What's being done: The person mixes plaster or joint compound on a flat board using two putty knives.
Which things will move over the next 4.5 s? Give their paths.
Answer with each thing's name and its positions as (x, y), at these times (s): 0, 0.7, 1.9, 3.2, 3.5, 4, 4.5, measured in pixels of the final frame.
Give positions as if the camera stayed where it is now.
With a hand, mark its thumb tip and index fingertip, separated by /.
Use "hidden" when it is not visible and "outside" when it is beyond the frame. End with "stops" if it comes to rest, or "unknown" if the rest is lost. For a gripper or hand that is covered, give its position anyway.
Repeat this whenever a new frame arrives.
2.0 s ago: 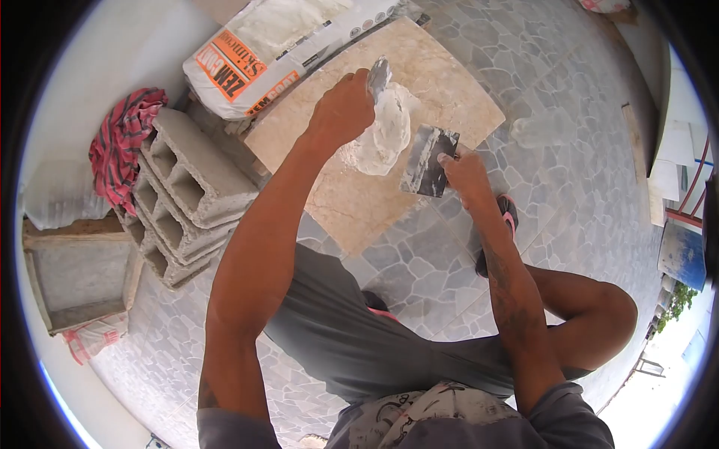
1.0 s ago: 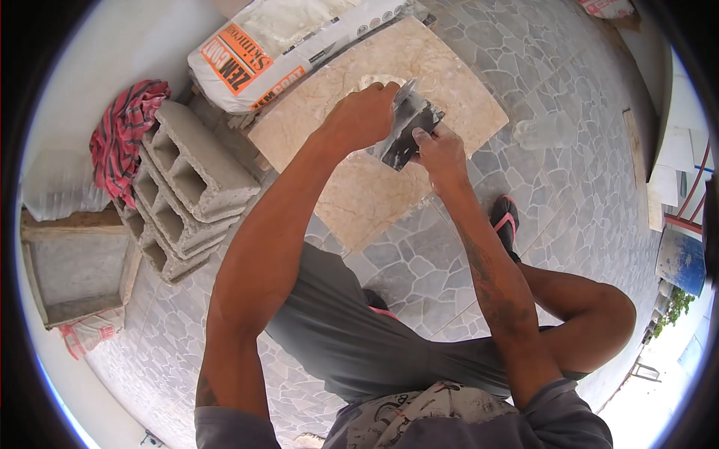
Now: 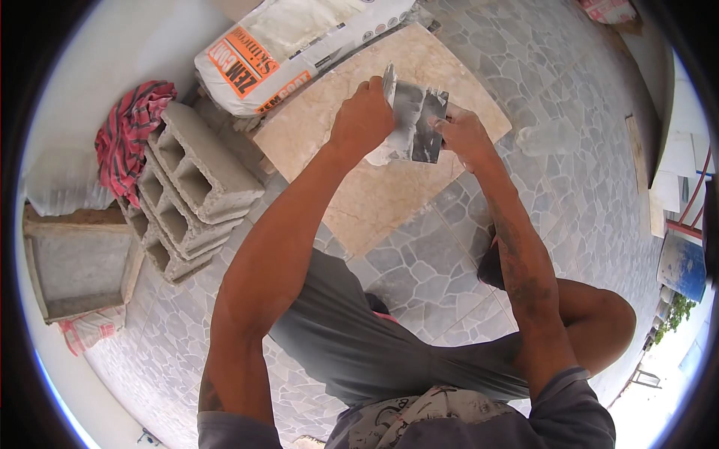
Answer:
wide grey steel putty knife: (390, 90) (351, 90) (319, 133) (361, 318) (359, 357) (388, 405) (380, 428)
putty knife with black grip: (418, 123) (427, 106) (403, 79) (349, 93) (396, 120) (332, 94) (372, 136)
left hand: (385, 104)/(376, 93) (351, 88)/(340, 84) (304, 125)/(293, 121) (336, 357)/(322, 327) (342, 407)/(312, 374) outside/(339, 413) outside/(329, 433)
right hand: (433, 119)/(430, 117) (425, 98)/(427, 96) (400, 65)/(407, 65) (353, 86)/(337, 93) (410, 102)/(396, 110) (323, 86)/(307, 91) (379, 111)/(373, 129)

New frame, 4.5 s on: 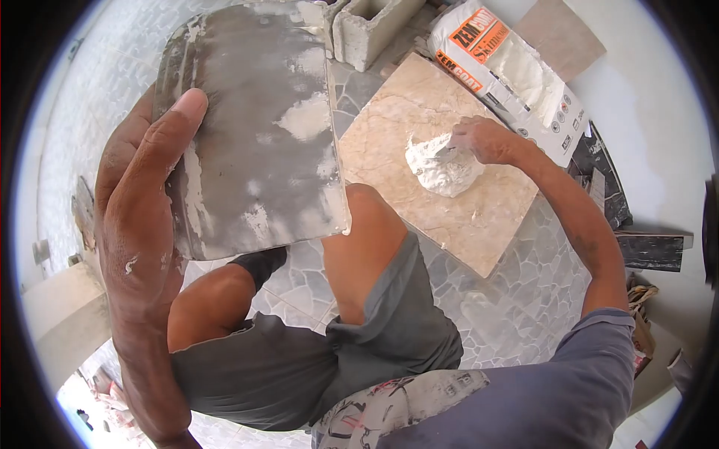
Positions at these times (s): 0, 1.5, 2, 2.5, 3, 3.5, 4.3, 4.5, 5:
wide grey steel putty knife: (253, 132) (281, 128) (276, 125) (268, 124) (288, 121) (314, 120) (268, 129) (269, 131) (268, 140)
putty knife with black grip: (449, 146) (493, 121) (475, 141) (512, 156) (489, 168) (467, 137) (467, 175) (455, 143) (406, 143)
left hand: (204, 95)/(225, 88) (227, 89)/(240, 84) (204, 91)/(218, 87) (184, 106)/(197, 79) (220, 81)/(222, 78) (266, 85)/(271, 69) (225, 103)/(229, 73) (209, 126)/(211, 74) (198, 168)/(205, 97)
right hand: (472, 147)/(456, 146) (507, 122)/(499, 111) (492, 143)/(480, 131) (525, 153)/(523, 142) (498, 160)/(498, 157) (485, 146)/(482, 139) (484, 186)/(473, 181) (478, 143)/(468, 134) (410, 139)/(400, 139)

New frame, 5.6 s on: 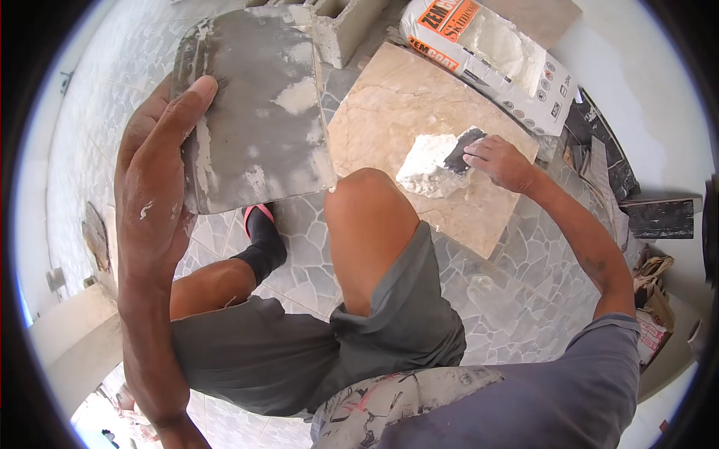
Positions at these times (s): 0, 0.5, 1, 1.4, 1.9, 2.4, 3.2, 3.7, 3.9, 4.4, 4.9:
wide grey steel putty knife: (254, 110) (460, 98) (491, 138) (488, 129) (442, 153) (427, 157) (447, 134) (468, 159) (458, 151) (449, 131) (446, 135)
putty knife with black grip: (461, 152) (486, 150) (484, 159) (493, 190) (484, 192) (452, 198) (470, 176) (470, 178) (479, 183) (501, 201) (491, 196)
left hand: (207, 85)/(234, 84) (458, 88)/(444, 78) (482, 148)/(480, 137) (471, 130)/(476, 119) (421, 140)/(441, 145) (402, 146)/(426, 149) (440, 131)/(447, 117) (453, 157)/(454, 149) (451, 147)/(450, 138) (453, 119)/(454, 115) (459, 117)/(453, 126)
right hand: (485, 164)/(471, 159) (503, 148)/(505, 145) (490, 154)/(484, 163) (510, 197)/(506, 201) (497, 228)/(500, 212) (465, 235)/(467, 213) (473, 199)/(474, 184) (477, 200)/(478, 183) (490, 212)/(489, 194) (517, 213)/(514, 208) (507, 202)/(501, 195)

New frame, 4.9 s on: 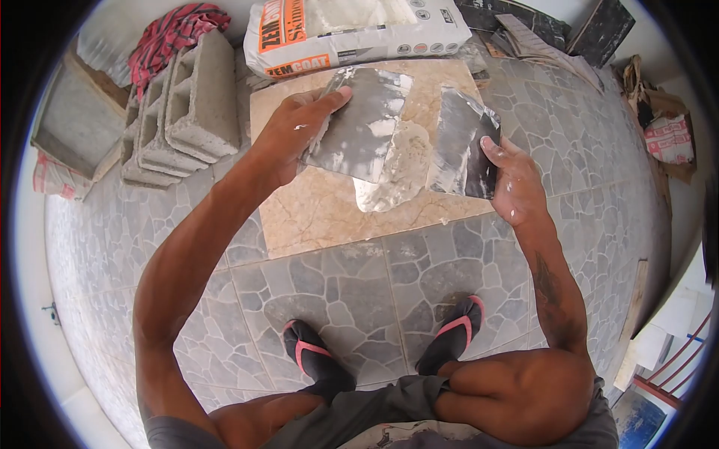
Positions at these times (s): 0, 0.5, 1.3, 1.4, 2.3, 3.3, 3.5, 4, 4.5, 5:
wide grey steel putty knife: (357, 123) (375, 112) (344, 128) (339, 129) (379, 119) (380, 172) (361, 139) (353, 129) (348, 160) (365, 129)
putty knife with black grip: (464, 144) (448, 143) (452, 134) (464, 123) (437, 163) (452, 186) (456, 212) (400, 201) (397, 151) (422, 146)
left hand: (350, 91)/(357, 109) (368, 88)/(376, 106) (338, 94)/(346, 105) (330, 100)/(340, 116) (344, 75)/(368, 93) (378, 129)/(388, 149) (347, 104)/(358, 124) (341, 98)/(332, 124) (345, 126)/(328, 147) (365, 125)/(354, 93)
right hand: (485, 134)/(473, 133) (470, 138)/(453, 130) (480, 139)/(462, 118) (495, 136)/(482, 110) (456, 185)/(433, 151) (452, 150)/(446, 162) (461, 183)/(463, 182) (430, 237)/(411, 201) (423, 192)/(411, 164) (444, 165)/(430, 149)

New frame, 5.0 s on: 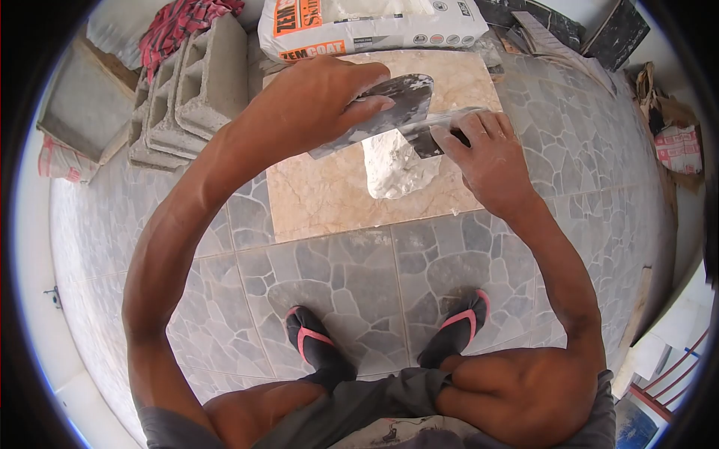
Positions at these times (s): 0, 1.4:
wide grey steel putty knife: (382, 110) (353, 131)
putty knife with black grip: (438, 131) (463, 260)
left hand: (383, 105)/(372, 74) (352, 127)/(341, 98)
right hand: (459, 152)/(447, 135) (485, 258)/(482, 252)

